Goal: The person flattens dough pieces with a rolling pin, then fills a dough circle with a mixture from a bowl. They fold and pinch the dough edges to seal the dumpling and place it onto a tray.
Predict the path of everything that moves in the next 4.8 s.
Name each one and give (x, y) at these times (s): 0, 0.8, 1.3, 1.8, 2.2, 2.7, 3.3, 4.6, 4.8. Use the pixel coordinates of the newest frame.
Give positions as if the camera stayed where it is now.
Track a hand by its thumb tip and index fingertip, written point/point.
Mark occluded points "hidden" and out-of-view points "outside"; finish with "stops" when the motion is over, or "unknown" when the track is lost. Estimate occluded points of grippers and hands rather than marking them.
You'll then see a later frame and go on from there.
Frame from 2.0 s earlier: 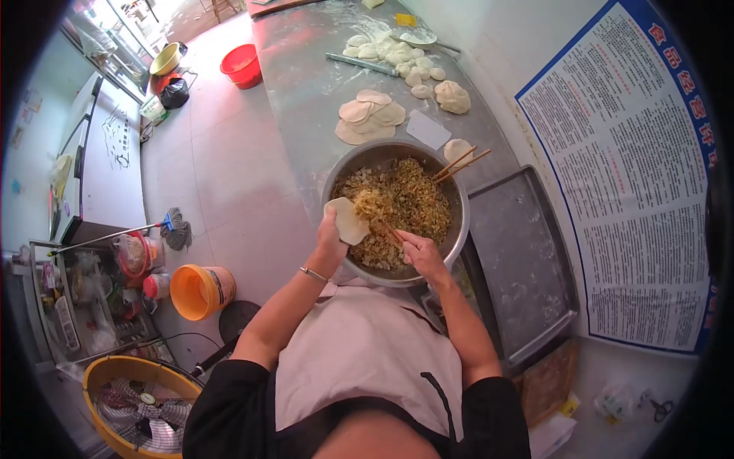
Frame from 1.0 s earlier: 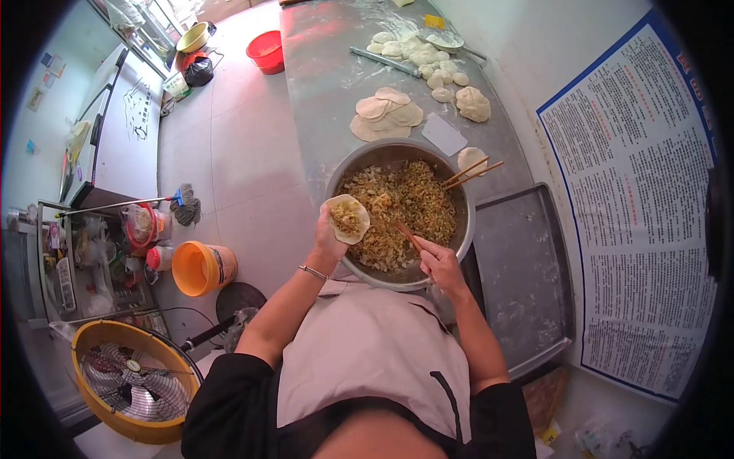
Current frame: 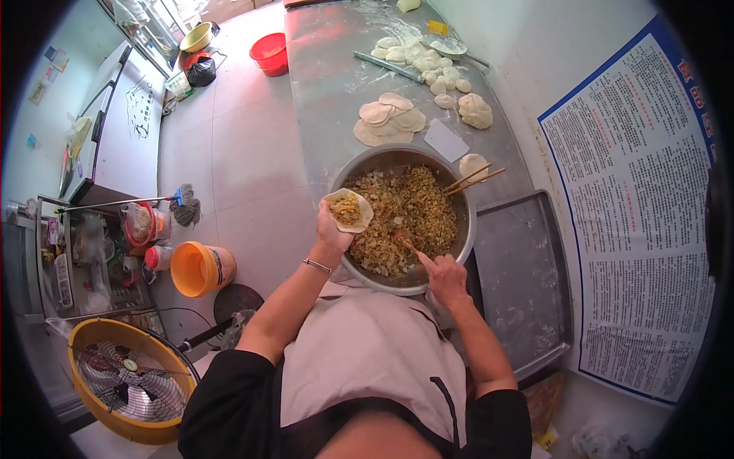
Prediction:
wooden spoon: (411, 248) hidden hidden hidden hidden hidden hidden (421, 268) (421, 268)
round dough dumpling wrapper: (347, 210) (387, 221) (399, 219) (399, 234) (399, 240) (407, 242) (403, 239) (472, 242) (491, 229)
left hand: (324, 198)/(346, 189) (400, 226)/(402, 214) (401, 229)/(401, 206) (406, 238)/(413, 221) (410, 245)/(423, 220) (409, 240)/(428, 213) (401, 227)/(410, 218) (471, 219)/(468, 204) (439, 196)/(437, 188)
right hand: (433, 270)/(423, 253) (395, 233)/(396, 226) (413, 227)/(418, 208) (416, 238)/(419, 222) (415, 243)/(416, 228) (421, 235)/(415, 227) (421, 235)/(415, 218) (484, 237)/(478, 227) (488, 229)/(499, 218)

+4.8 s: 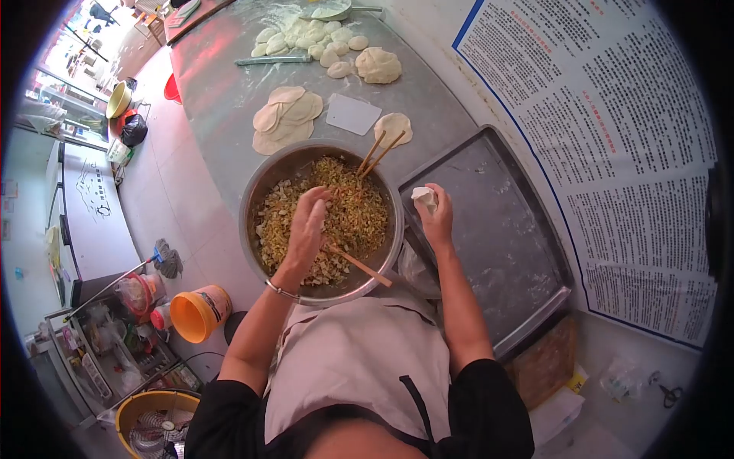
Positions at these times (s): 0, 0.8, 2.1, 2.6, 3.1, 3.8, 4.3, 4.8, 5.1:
wooden spoon: (357, 264) (357, 264) (311, 259) (274, 265) (311, 258) (234, 299) (210, 371) (210, 371) hidden
round dough dumpling wrapper: hidden (268, 119) (243, 253) (280, 235) (268, 243) (287, 239) (280, 250) (278, 264) (263, 266)
left hand: (321, 203)/(324, 190) (257, 127)/(253, 130) (230, 251)/(235, 238) (257, 228)/(275, 213) (245, 235)/(263, 223) (263, 230)/(282, 217) (261, 233)/(282, 225) (283, 261)/(290, 249) (269, 274)/(264, 247)
right hand: (417, 202)/(428, 185) (402, 223)/(406, 207) (328, 260)/(321, 250) (325, 266)/(308, 249) (343, 246)/(334, 231) (332, 280)/(310, 265) (312, 274)/(294, 265) (284, 275)/(283, 267) (285, 274)/(285, 253)

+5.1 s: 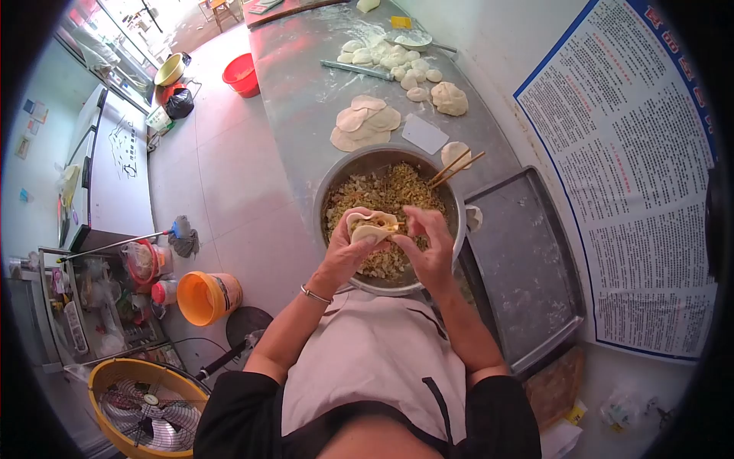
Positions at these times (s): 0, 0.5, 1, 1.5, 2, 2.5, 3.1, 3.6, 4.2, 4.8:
round dough dumpling wrapper: (373, 227) (380, 226) (381, 231) (380, 235) (379, 245) (386, 248) (380, 249) (391, 243) (415, 245) (380, 217)
left hand: (374, 237)/(370, 214) (382, 236)/(376, 212) (378, 241)/(377, 216) (381, 241)/(383, 219) (388, 245)/(392, 233) (390, 242)/(401, 222) (397, 256)/(400, 221) (379, 223)/(402, 224) (414, 227)/(420, 228) (367, 194)/(385, 200)
right hand: (398, 235)/(405, 215) (400, 237)/(403, 220) (402, 240)/(401, 230) (395, 244)/(395, 227) (394, 244)/(394, 231) (396, 247)/(395, 233) (396, 246)/(390, 239) (397, 242)/(400, 210) (420, 235)/(416, 230) (412, 243)/(417, 230)

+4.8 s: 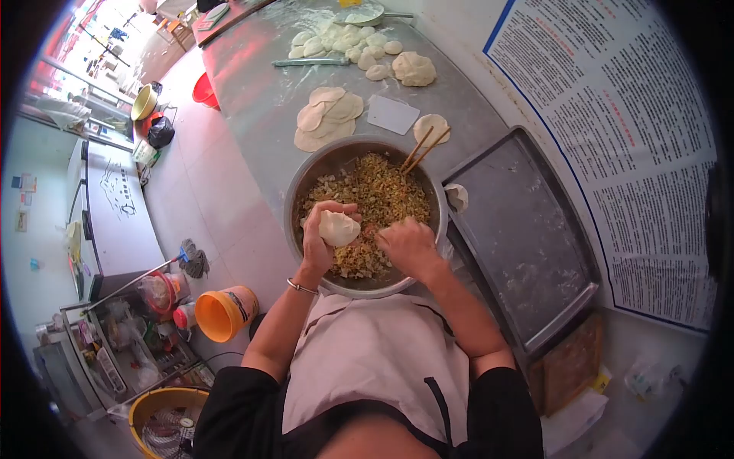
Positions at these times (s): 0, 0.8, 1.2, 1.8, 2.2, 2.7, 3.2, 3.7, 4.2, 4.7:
wooden spoon: (378, 238) (396, 249) (396, 249) (390, 232) (361, 185) (368, 244) (356, 232) (375, 227) hidden hidden
round dough dumpling wrapper: (338, 228) (469, 181) (474, 185) stops
round dough dumpling wrapper: hidden hidden (310, 116) (313, 116) (270, 134) (279, 242) (333, 222) (315, 223) (328, 236) (320, 234)
left hand: (319, 208)/(342, 208) (346, 166)/(345, 151) (297, 122)/(292, 116) (305, 106)/(301, 109) (264, 133)/(267, 123) (265, 235)/(276, 225) (309, 215)/(327, 202) (292, 214)/(305, 204) (304, 219)/(322, 218) (316, 246)/(314, 219)
right hand: (385, 244)/(389, 229) (468, 185)/(475, 169) (446, 208)/(446, 196) (410, 249)/(409, 241) (392, 203)/(376, 186) (374, 250)/(367, 243) (374, 251)/(365, 233) (401, 256)/(389, 237) (337, 254)/(335, 245) (342, 255)/(344, 227)

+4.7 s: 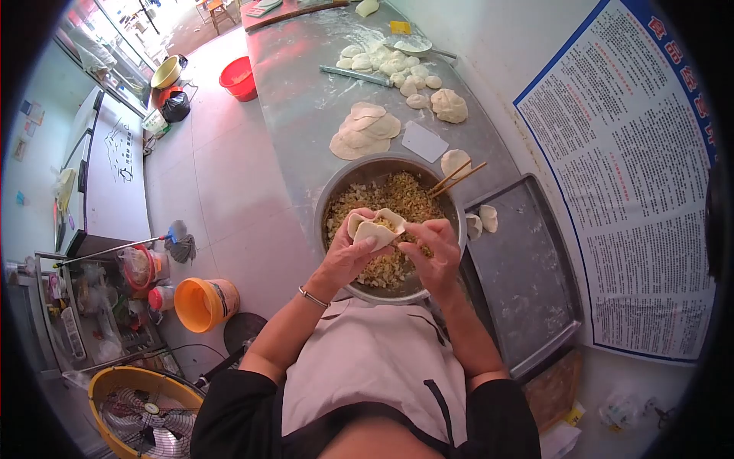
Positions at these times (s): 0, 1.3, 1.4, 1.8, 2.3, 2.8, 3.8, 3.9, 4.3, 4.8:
round dough dumpling wrapper: (375, 229) (381, 248) (385, 248) (385, 252) (380, 246) (388, 244) (480, 252) stops
left hand: (373, 238)/(372, 214) (396, 258)/(398, 234) (396, 262)/(402, 223) (396, 263)/(404, 221) (380, 234)/(392, 221) (380, 226)/(387, 224) (387, 199)/(388, 192) (365, 178)/(365, 172) (350, 128)/(347, 126) (358, 111)/(347, 115)
right hand: (397, 250)/(407, 224) (396, 252)/(398, 234) (400, 253)/(401, 233) (401, 246)/(394, 237) (395, 240)/(395, 224) (392, 234)/(384, 226) (482, 255)/(490, 245) (479, 256)/(486, 246) (458, 262)/(460, 252) (427, 282)/(429, 262)

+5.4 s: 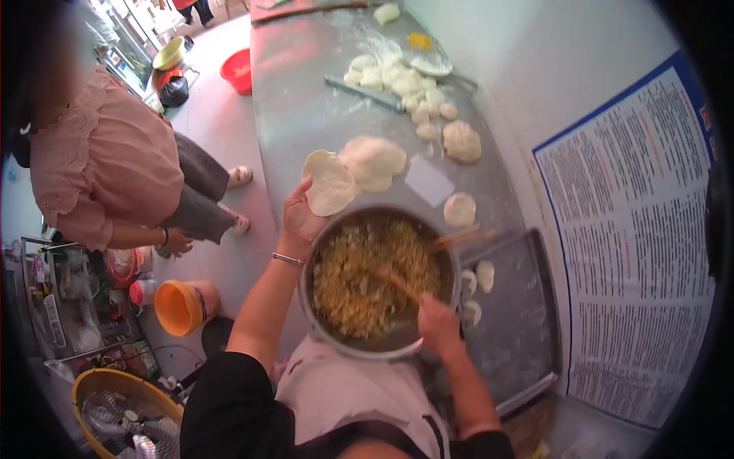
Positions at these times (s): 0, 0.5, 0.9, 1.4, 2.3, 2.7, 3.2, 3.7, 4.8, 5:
wooden spoon: (401, 285) (388, 292) (388, 297) (372, 305) (386, 307) (393, 330) (404, 362) hidden hidden hidden
round dough dumpling wrapper: (328, 182) (276, 290) (263, 269) (319, 287) (340, 294) (346, 305) (354, 318) (364, 330) (375, 357) (376, 363)
left hand: (306, 175)/(326, 163) (273, 285)/(278, 267) (257, 256)/(263, 238) (304, 269)/(315, 259) (321, 272)/(347, 269) (328, 277)/(353, 273) (345, 291)/(363, 290) (361, 334)/(359, 301) (378, 360)/(380, 339) (380, 365)/(382, 347)
right hand: (420, 308)/(421, 298) (406, 311)/(396, 296) (397, 312)/(391, 297) (388, 325)/(379, 315) (391, 318)/(388, 300) (377, 327)/(363, 322) (367, 335)/(368, 327) (393, 341)/(404, 321) (385, 356)/(390, 347) (390, 358)/(397, 345)

